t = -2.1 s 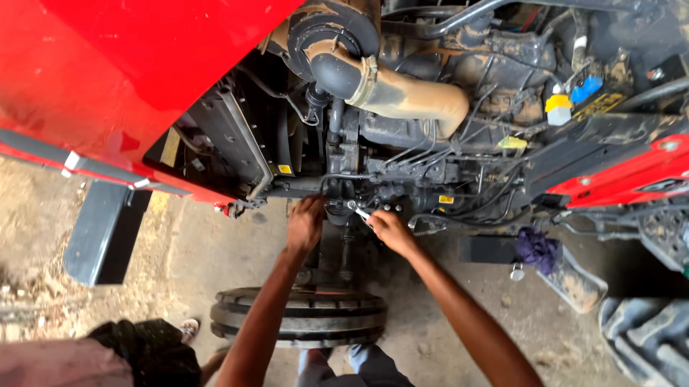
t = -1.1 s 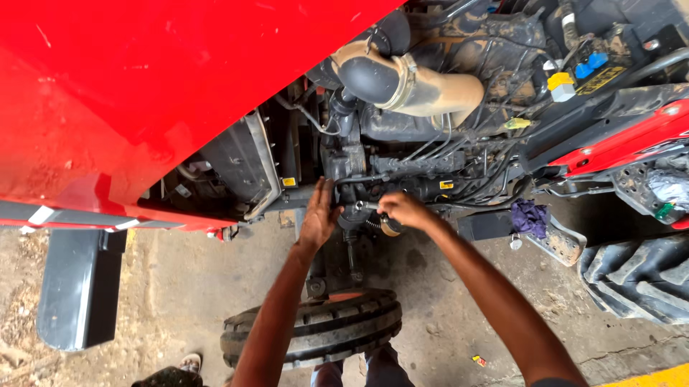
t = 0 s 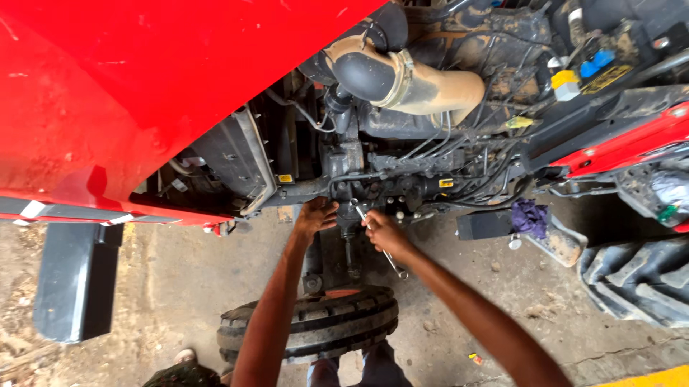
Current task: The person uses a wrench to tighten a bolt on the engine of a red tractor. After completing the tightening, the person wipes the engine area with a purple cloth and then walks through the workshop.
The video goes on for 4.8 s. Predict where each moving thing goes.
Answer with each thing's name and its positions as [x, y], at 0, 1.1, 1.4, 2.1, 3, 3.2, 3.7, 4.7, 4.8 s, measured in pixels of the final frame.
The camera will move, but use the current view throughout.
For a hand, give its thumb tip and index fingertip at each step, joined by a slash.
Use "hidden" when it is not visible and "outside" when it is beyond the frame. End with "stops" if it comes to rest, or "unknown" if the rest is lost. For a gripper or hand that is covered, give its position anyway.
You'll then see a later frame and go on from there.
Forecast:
silver ring wrench: [378, 238] [383, 202] [382, 218] [380, 209] [378, 198] [374, 233] [379, 194] [382, 205] [375, 223]
right hand: [369, 221]/[365, 229] [382, 202]/[379, 207] [373, 214]/[370, 217] [373, 205]/[369, 207] [376, 196]/[378, 200] [369, 220]/[367, 226] [377, 195]/[377, 198] [375, 205]/[374, 205] [372, 220]/[367, 217]

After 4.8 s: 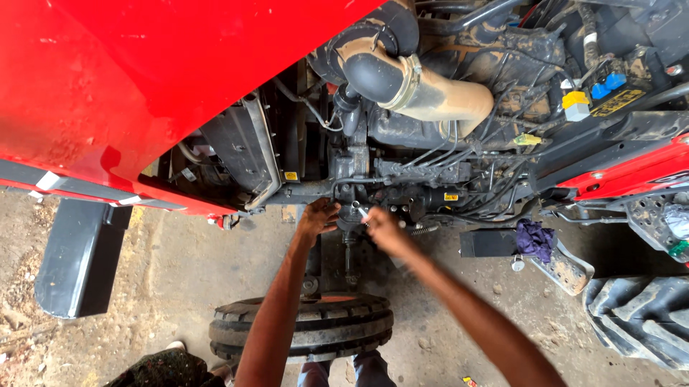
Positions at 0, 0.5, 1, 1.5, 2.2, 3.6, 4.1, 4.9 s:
silver ring wrench: [374, 226] [381, 204] [372, 240] [376, 205] [390, 218] [380, 197] [374, 227] [380, 234]
left hand: [338, 205]/[329, 200] [338, 204]/[330, 200] [338, 204]/[329, 201] [335, 212]/[342, 203] [334, 207]/[351, 205] [333, 192]/[329, 190] [339, 198]/[329, 199] [338, 192]/[331, 195]
right hand: [371, 222]/[366, 219] [380, 201]/[376, 208] [364, 222]/[361, 228] [372, 201]/[367, 207] [386, 205]/[379, 210] [375, 195]/[376, 198] [372, 220]/[369, 226] [373, 221]/[374, 223]

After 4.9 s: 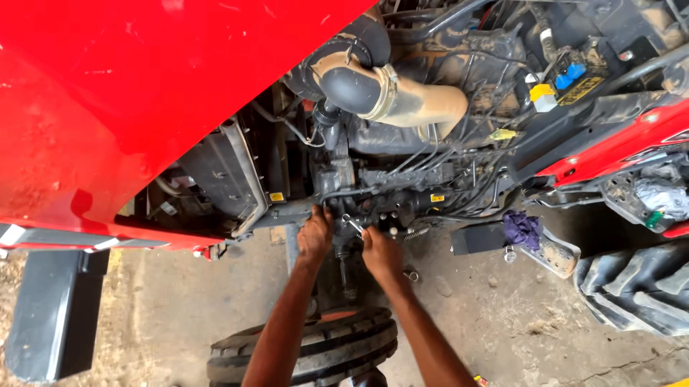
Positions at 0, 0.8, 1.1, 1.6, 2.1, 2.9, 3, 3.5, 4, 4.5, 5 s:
silver ring wrench: [377, 244] [370, 208] [374, 212] [377, 228] [377, 214] [384, 222] [378, 216] [379, 238] [378, 211] [389, 216] [387, 234]
right hand: [369, 233]/[370, 234] [366, 209]/[367, 214] [372, 212]/[374, 218] [367, 225]/[372, 228] [370, 212]/[377, 218] [372, 219]/[378, 226] [372, 214]/[379, 221] [367, 230]/[373, 238] [371, 210]/[380, 216] [382, 224]/[385, 200] [371, 226]/[381, 234]

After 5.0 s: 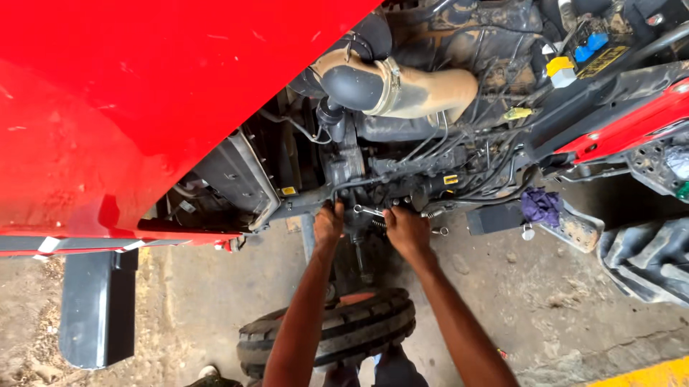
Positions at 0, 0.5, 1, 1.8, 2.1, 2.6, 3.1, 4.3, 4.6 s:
silver ring wrench: [399, 219] [391, 193] [401, 193] [402, 210] [399, 202] [401, 206] [393, 190] [405, 212] [402, 212]
left hand: [341, 199]/[336, 203] [344, 194]/[334, 195] [359, 199]/[338, 191] [342, 202]/[332, 199] [342, 197]/[329, 187] [361, 203]/[334, 190] [360, 202]/[336, 193] [341, 200]/[323, 193] [350, 203]/[330, 195]
right hand: [383, 213]/[394, 219] [382, 192]/[395, 194] [435, 190]/[428, 181] [413, 225]/[416, 209] [418, 209]/[409, 205] [417, 202]/[407, 202] [410, 180]/[402, 182] [424, 221]/[427, 205] [428, 217]/[424, 213]

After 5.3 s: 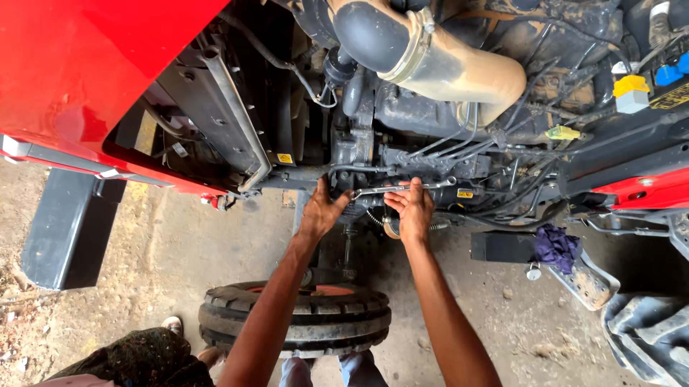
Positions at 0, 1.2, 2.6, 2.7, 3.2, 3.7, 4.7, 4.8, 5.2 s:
silver ring wrench: [404, 188] [402, 196] [405, 192] [403, 195] [403, 191] [402, 204] [404, 204] [400, 195] [400, 186]
left hand: [351, 192]/[330, 173] [337, 188]/[319, 173] [347, 183]/[324, 167] [350, 187]/[325, 170] [353, 192]/[331, 173] [338, 188]/[324, 173] [354, 190]/[327, 171] [353, 192]/[329, 173] [347, 191]/[329, 176]
right hand: [417, 180]/[403, 184] [413, 209]/[419, 192] [419, 190]/[404, 190] [418, 190]/[403, 191] [416, 184]/[404, 184] [418, 217]/[425, 205] [416, 203]/[402, 200] [414, 189]/[400, 190] [425, 188]/[427, 179]

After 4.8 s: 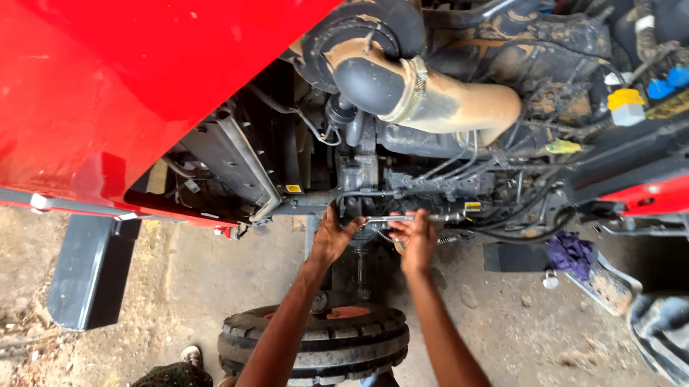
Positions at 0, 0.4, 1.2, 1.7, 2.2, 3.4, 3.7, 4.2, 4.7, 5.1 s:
silver ring wrench: [409, 218] [408, 209] [407, 206] [411, 221] [411, 214] [384, 275] [398, 232] [404, 241] [405, 243] [396, 218]
left hand: [363, 219]/[338, 201] [357, 218]/[338, 203] [345, 209]/[323, 196] [346, 214]/[325, 201] [347, 216]/[326, 205] [346, 249]/[348, 246] [344, 246]/[338, 214] [357, 248]/[338, 212] stops
right hand: [422, 211]/[408, 212] [433, 210]/[434, 201] [431, 222]/[437, 208] [430, 231]/[438, 217] [431, 235]/[438, 220] [381, 270]/[377, 275] [392, 227]/[389, 233] [388, 230]/[389, 235] [385, 229]/[394, 230] [386, 218]/[395, 218]

